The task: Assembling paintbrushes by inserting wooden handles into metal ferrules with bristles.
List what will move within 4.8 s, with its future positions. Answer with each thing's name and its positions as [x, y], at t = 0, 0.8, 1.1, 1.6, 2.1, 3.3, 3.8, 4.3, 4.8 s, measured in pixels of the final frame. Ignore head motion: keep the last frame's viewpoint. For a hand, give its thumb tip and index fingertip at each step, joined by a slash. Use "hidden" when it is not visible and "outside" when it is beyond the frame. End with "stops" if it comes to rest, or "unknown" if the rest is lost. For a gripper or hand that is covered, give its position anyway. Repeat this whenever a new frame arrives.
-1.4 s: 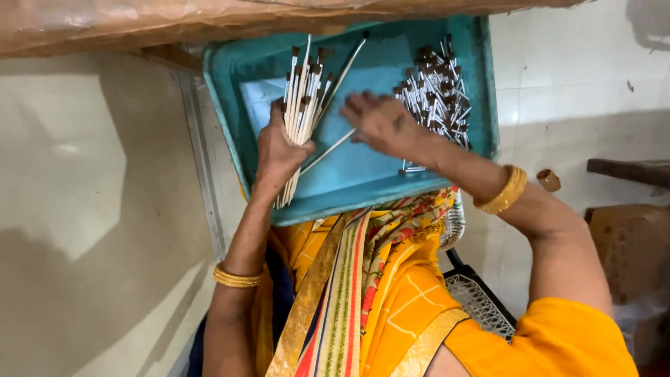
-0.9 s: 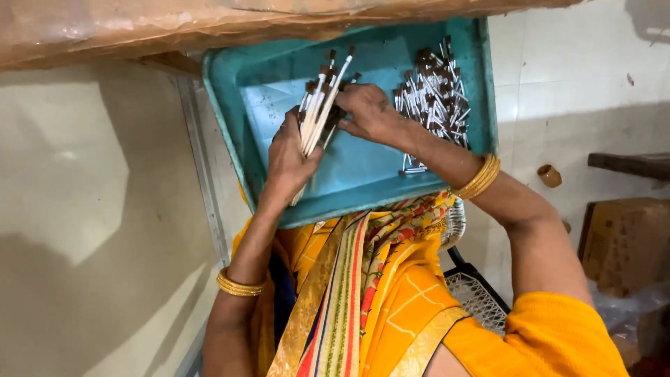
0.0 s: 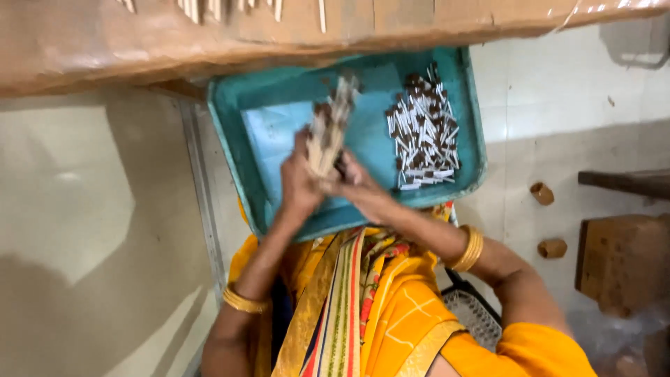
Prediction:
bundle of assembled paintbrushes: [330, 131] [325, 143] outside outside outside stops
left hand: [336, 168]/[309, 127] [322, 158]/[298, 128] [170, 34]/outside outside outside outside outside outside outside
right hand: [324, 187]/[325, 143] [314, 194]/[318, 147] [319, 188]/[321, 141] [326, 186]/[319, 156] outside outside unknown

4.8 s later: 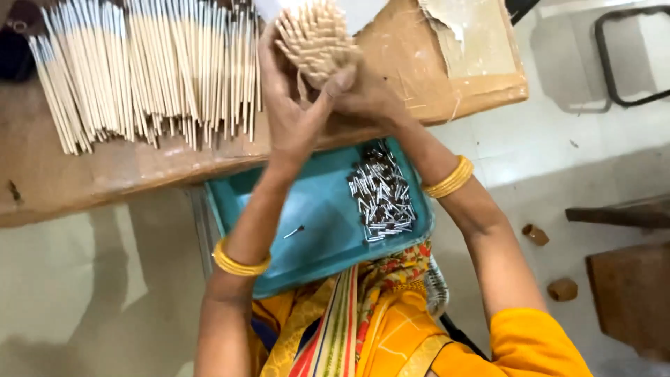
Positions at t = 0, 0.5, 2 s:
bundle of bare wooden handles: [316, 46] [406, 38] [541, 33]
white box: [314, 6] hidden outside
right hand: [317, 93]/[327, 38] [360, 106]/[371, 49] outside

